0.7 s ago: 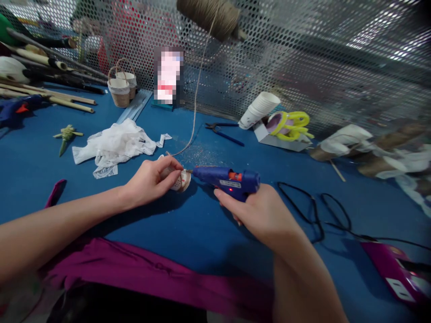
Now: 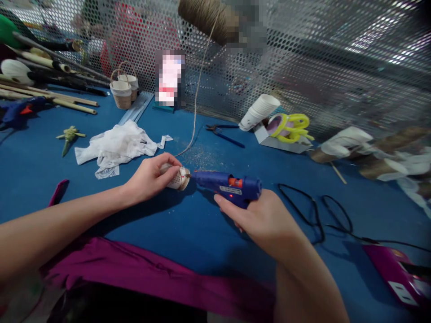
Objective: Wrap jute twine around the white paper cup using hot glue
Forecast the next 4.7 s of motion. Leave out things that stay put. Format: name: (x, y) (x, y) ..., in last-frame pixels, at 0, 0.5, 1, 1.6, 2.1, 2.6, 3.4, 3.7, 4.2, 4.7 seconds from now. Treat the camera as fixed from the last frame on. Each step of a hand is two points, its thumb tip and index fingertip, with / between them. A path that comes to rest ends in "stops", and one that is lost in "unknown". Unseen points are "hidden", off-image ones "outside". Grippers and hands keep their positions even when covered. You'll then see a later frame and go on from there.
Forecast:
white paper cup: (176, 176) (175, 175) (181, 180) (189, 197) (186, 195) (188, 200) (190, 199) (188, 198) (182, 183) (181, 181)
blue hot glue gun: (231, 187) (233, 186) (241, 159) (238, 165) stops
jute twine strand: (195, 106) (195, 106) (196, 99) (201, 112) (208, 121) (200, 122) (205, 118) (201, 116) (199, 115) (197, 114)
left hand: (178, 168)/(179, 169) (178, 166)/(178, 168) (179, 175)/(184, 172) (191, 211)/(197, 212) (192, 189)/(192, 184) (193, 194)/(194, 188) (189, 196)/(192, 191) (191, 192)/(191, 190) (186, 172)/(186, 171) (184, 175)/(186, 172)
right hand: (214, 196)/(233, 212) (216, 195)/(231, 209) (236, 160)/(238, 173) (193, 171)/(177, 177) (215, 169)/(216, 168) (208, 171)/(209, 173) (200, 175)/(202, 178) (198, 176)/(200, 180) (207, 169)/(203, 175) (192, 184)/(197, 187)

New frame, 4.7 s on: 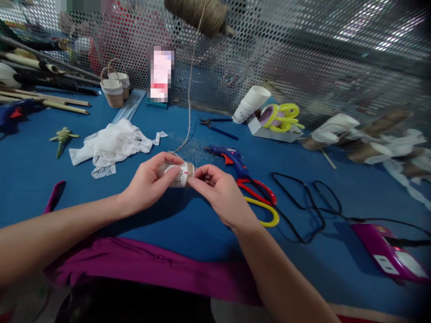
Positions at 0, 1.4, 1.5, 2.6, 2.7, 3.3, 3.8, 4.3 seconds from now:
white paper cup: (177, 175) (181, 175) (182, 174) (182, 176) (182, 176) (183, 175) (186, 181) (184, 180)
left hand: (180, 169)/(182, 166) (182, 175)/(186, 166) (182, 179)/(189, 169) (184, 177)/(190, 166) (183, 177)/(190, 166) (182, 180)/(193, 164) (183, 192)/(199, 171) (184, 182)/(190, 174)
right hand: (188, 177)/(193, 180) (197, 169)/(198, 174) (199, 167)/(200, 174) (193, 178)/(200, 183) (194, 177)/(200, 181) (192, 176)/(200, 182) (204, 167)/(186, 168) (242, 156)/(241, 155)

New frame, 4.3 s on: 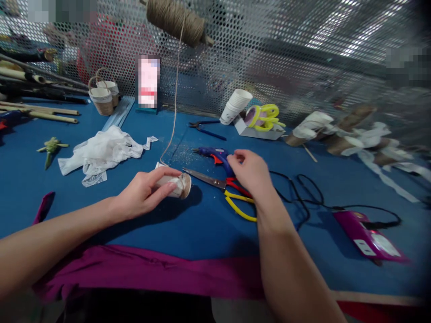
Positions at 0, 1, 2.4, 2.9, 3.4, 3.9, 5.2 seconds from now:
white paper cup: (174, 182) (164, 165) (166, 175) stops
blue hot glue gun: (220, 157) (222, 165) (217, 174) (216, 176) (215, 171) (212, 167) hidden
jute twine strand: (175, 109) (172, 96) (171, 106) stops
left hand: (173, 183)/(179, 175) (159, 163)/(166, 159) (165, 171)/(170, 169) stops
right hand: (228, 156)/(228, 154) (205, 177)/(208, 181) (205, 184)/(225, 204) (207, 187)/(211, 199) (205, 182)/(225, 200) (201, 180)/(221, 197) unknown

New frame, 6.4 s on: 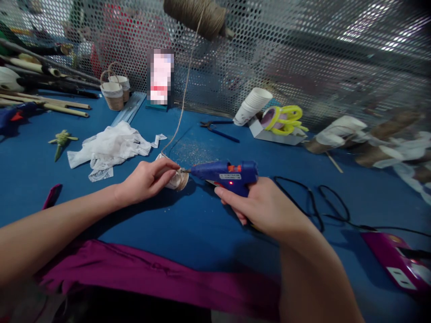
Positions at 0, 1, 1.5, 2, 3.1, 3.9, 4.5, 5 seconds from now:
white paper cup: (173, 176) (174, 176) (173, 176) (176, 177) (183, 195) (187, 200) (185, 198) (180, 181)
blue hot glue gun: (229, 175) (229, 174) (223, 169) (238, 152) (236, 160) stops
jute twine strand: (183, 103) (184, 103) (185, 103) (186, 91) (212, 106) (194, 115) (192, 112) (192, 109)
left hand: (173, 172)/(177, 170) (172, 172)/(177, 170) (175, 178)/(182, 175) (173, 176)/(181, 172) (184, 192)/(191, 181) (185, 200)/(193, 190) (184, 200)/(193, 192) (178, 189)/(188, 176)
right hand: (214, 188)/(236, 208) (214, 187)/(234, 205) (212, 181)/(220, 194) (235, 154)/(238, 161) (212, 163)/(216, 161) (200, 168)/(204, 168) (191, 175)/(195, 174) (204, 161)/(200, 177)

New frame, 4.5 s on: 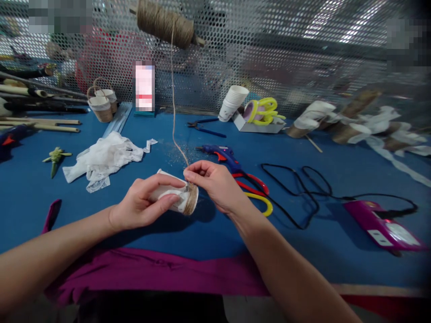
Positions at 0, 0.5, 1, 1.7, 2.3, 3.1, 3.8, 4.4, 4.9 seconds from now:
white paper cup: (178, 194) (171, 180) (171, 180) (166, 178) (167, 178) (170, 177) (178, 192) (177, 196) (175, 189)
jute twine strand: (174, 117) (174, 114) (175, 111) (169, 111) (168, 112) (169, 112) (173, 115) (171, 113) (168, 111)
left hand: (176, 196)/(183, 188) (171, 187)/(177, 174) (173, 179)/(177, 165) (168, 167)/(169, 164) (168, 168)/(169, 164) (171, 175)/(175, 163) (179, 196)/(182, 190) (179, 199)/(183, 184) (173, 185)/(177, 181)
right hand: (182, 173)/(185, 172) (191, 159)/(191, 174) (185, 173)/(192, 181) (182, 181)/(179, 178) (181, 181)/(179, 178) (184, 172)/(185, 175) (182, 174)/(184, 177) (176, 185)/(176, 175) (224, 160)/(225, 157)

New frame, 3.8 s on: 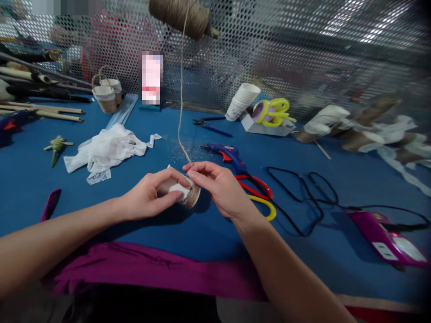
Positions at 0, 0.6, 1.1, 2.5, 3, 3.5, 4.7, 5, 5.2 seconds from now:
white paper cup: (181, 189) (180, 194) (178, 186) (172, 174) stops
blue hot glue gun: (229, 154) (229, 154) (226, 153) (228, 174) (229, 174) (229, 173) (227, 169) stops
jute twine strand: (181, 108) (179, 106) (176, 103) stops
left hand: (182, 193)/(185, 188) (182, 197)/(187, 182) (176, 183)/(180, 178) (170, 174)/(175, 168) stops
right hand: (187, 172)/(188, 174) (179, 182)/(180, 172) (229, 160)/(230, 157) (214, 188)/(231, 193) (215, 188)/(232, 192) (217, 190)/(236, 193) (216, 182)/(228, 191) (213, 181)/(232, 190) (213, 181)/(232, 191)

